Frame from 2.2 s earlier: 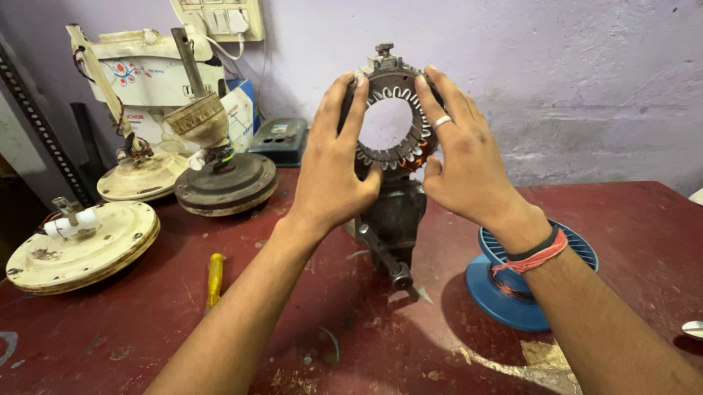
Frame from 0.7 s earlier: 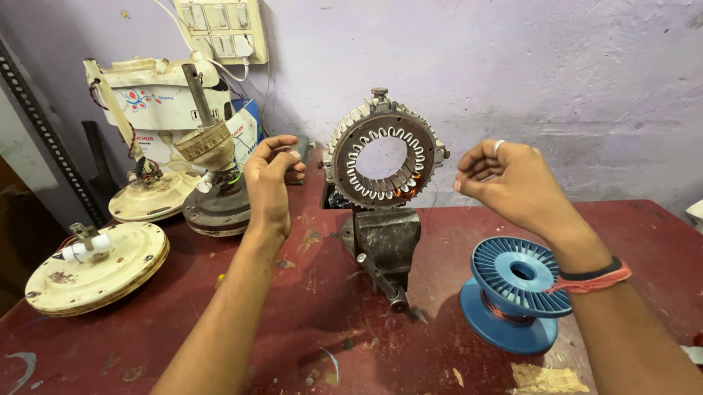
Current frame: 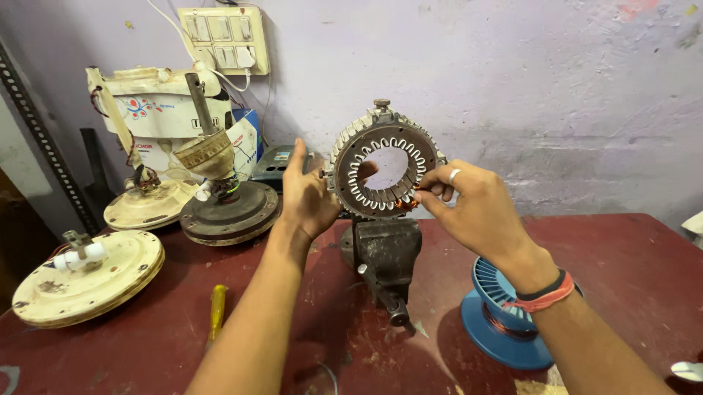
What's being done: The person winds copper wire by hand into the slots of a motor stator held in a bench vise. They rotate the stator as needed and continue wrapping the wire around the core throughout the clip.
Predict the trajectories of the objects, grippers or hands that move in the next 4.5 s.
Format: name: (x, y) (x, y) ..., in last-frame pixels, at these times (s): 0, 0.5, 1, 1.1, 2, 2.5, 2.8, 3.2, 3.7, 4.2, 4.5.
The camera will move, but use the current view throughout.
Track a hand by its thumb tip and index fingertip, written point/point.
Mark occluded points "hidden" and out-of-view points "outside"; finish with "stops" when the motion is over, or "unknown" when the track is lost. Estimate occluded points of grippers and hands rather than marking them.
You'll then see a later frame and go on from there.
thin copper wire: (415, 191) (420, 192) (417, 191) (413, 197) (408, 200) (424, 209) (417, 201) (419, 200) (412, 198) stops
left hand: (298, 144)/(348, 154) (317, 128)/(381, 157) (316, 123)/(394, 143) (316, 124)/(391, 144) (336, 132)/(381, 146) (339, 133)/(387, 154) (336, 132)/(389, 156) (339, 138)/(389, 157) (341, 141)/(382, 156) (341, 143)/(380, 146) (344, 145)/(382, 148)
right hand: (418, 195)/(423, 184) (426, 188)/(429, 185) (421, 194)/(424, 184) (418, 198)/(413, 191) (402, 215)/(401, 183) (432, 221)/(445, 219) (428, 208)/(423, 199) (429, 207)/(427, 189) (417, 202)/(408, 183) (417, 201)/(400, 178) (422, 197)/(413, 178)

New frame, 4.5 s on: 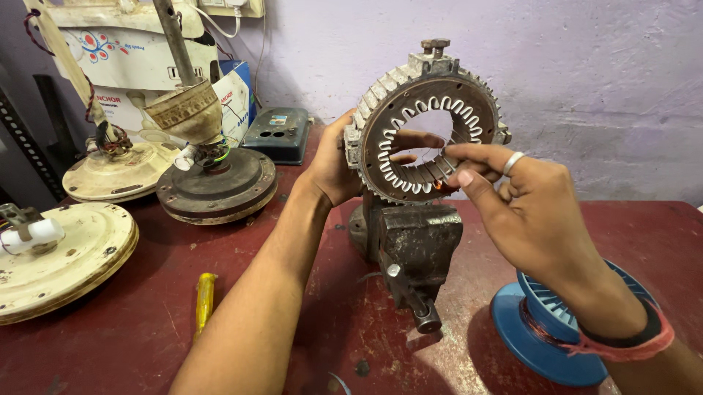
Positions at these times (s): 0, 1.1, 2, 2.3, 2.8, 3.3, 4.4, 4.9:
thin copper wire: (446, 171) (452, 177) (461, 186) (460, 188) (472, 193) (465, 172) (460, 179) (460, 179)
left hand: (359, 107)/(406, 113) (375, 117)/(422, 154) (369, 118)/(399, 124) (300, 42)/(298, 54) (475, 198)/(453, 216) (473, 211)/(458, 226) (484, 221)/(465, 243) (487, 219)/(465, 239)
right hand: (463, 177)/(452, 153) (466, 186)/(462, 166) (473, 194)/(486, 215) (459, 191)/(478, 216) (476, 213)/(481, 222) (501, 169)/(512, 101) (470, 176)/(444, 127) (463, 175)/(440, 128)

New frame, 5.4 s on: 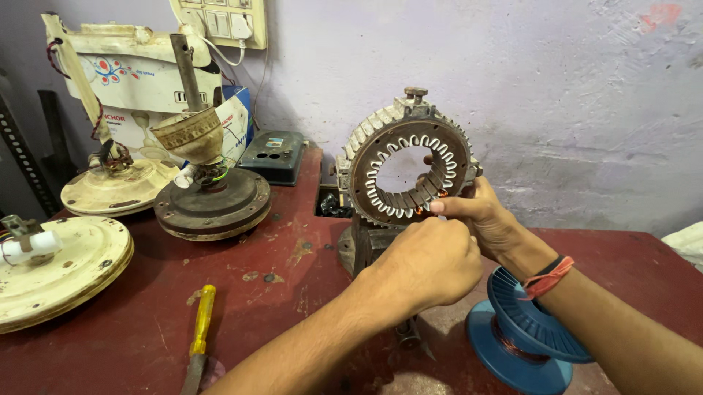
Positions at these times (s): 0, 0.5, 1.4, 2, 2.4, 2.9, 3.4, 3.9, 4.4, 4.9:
thin copper wire: (439, 214) (432, 211) (437, 201) (438, 211) (451, 227) (462, 258) (438, 229) (438, 206) (460, 253) (448, 239)
left hand: (468, 250)/(449, 269) (464, 259)/(443, 274) (435, 197)/(418, 166) (419, 220)/(415, 186) (421, 217)/(413, 190) (415, 222)/(412, 188) (422, 228)/(415, 188) stops
right hand: (435, 206)/(427, 189) (435, 203)/(424, 171) (435, 204)/(422, 169) (446, 218)/(445, 224) (473, 228)/(474, 242) (502, 318)/(508, 331) (444, 241)/(445, 239) (450, 218)/(450, 212) (495, 284)/(507, 302) outside

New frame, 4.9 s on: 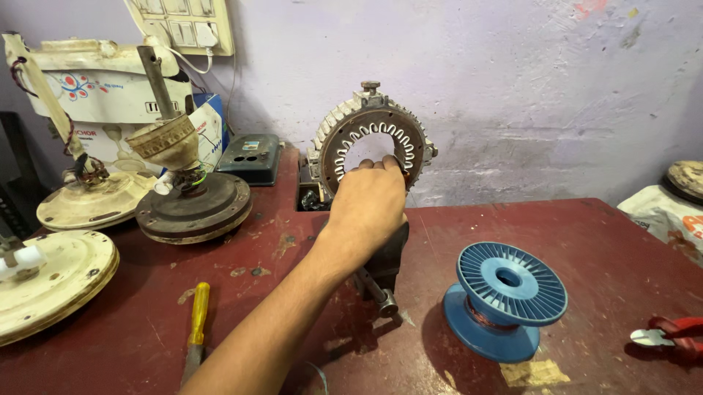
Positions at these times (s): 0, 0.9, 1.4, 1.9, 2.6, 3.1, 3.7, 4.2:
thin copper wire: (420, 219) (390, 195) (400, 185) (414, 204) (419, 176) (409, 170) (395, 188) (393, 193)
left hand: (392, 207)/(384, 171) (362, 200)/(363, 188) (371, 214)/(388, 179) (388, 226)/(403, 172) (377, 237)/(414, 184) (361, 209)/(373, 173) (371, 205)/(383, 190) (373, 212)/(366, 201)
right hand: (584, 357)/(585, 351) (390, 205)/(415, 220) (407, 192)/(408, 203) (420, 217)/(432, 229) (466, 178)/(461, 169) (418, 160)/(417, 151) (407, 193)/(407, 184) (403, 204)/(399, 193)

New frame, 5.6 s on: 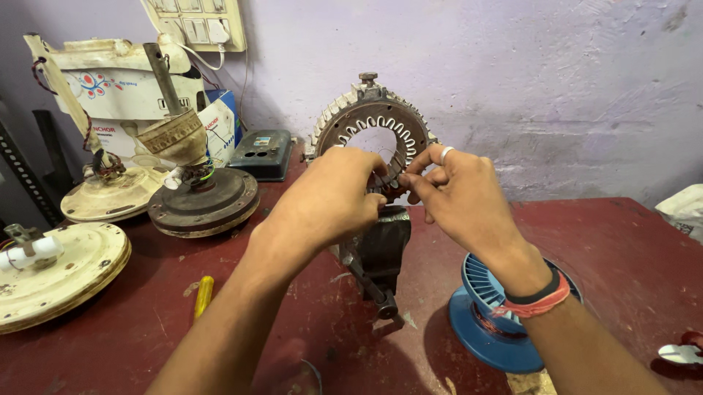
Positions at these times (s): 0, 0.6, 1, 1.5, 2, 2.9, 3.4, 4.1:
left hand: (379, 202)/(380, 185) (392, 169)/(381, 154) (389, 182)/(387, 163) (400, 194)/(382, 150) (390, 207)/(385, 164) (399, 223)/(383, 190) (376, 232)/(366, 168) (380, 259)/(374, 175)
right hand: (409, 177)/(412, 179) (419, 181)/(412, 170) (420, 181)/(414, 167) (419, 181)/(416, 176) (418, 181)/(419, 181) (423, 182)/(424, 185) (421, 186)/(418, 182) (405, 184)/(397, 171)

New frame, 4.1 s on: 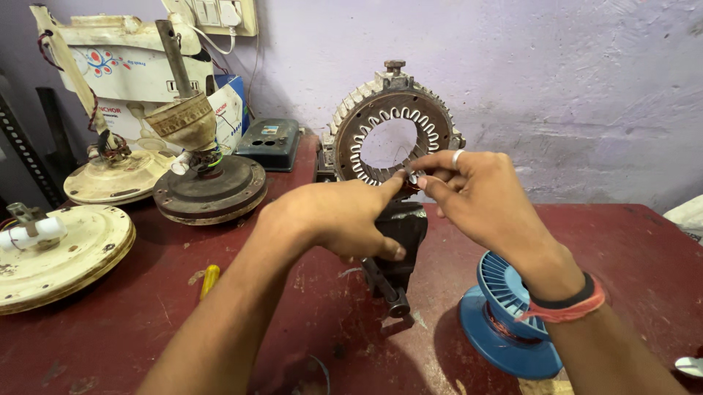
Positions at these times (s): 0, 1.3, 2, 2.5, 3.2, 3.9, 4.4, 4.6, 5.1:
thin copper wire: (413, 182) (428, 175) (432, 174) (434, 177) (438, 171) (427, 176) (421, 179) (421, 180) (429, 165)
left hand: (394, 256)/(389, 169) (448, 203)/(437, 217) (445, 188)/(437, 232) (447, 184)/(441, 235) (457, 185)/(448, 207) (480, 259)/(423, 198) (451, 262)/(404, 185) (450, 259)/(401, 188) (414, 193)/(412, 189)
right hand: (422, 180)/(414, 166) (432, 174)/(445, 172) (452, 73)/(401, 120) (474, 89)/(416, 112) (463, 100)/(424, 115) (441, 160)/(411, 133) (428, 168)/(407, 135) (428, 171)/(408, 135) (435, 154)/(408, 139)

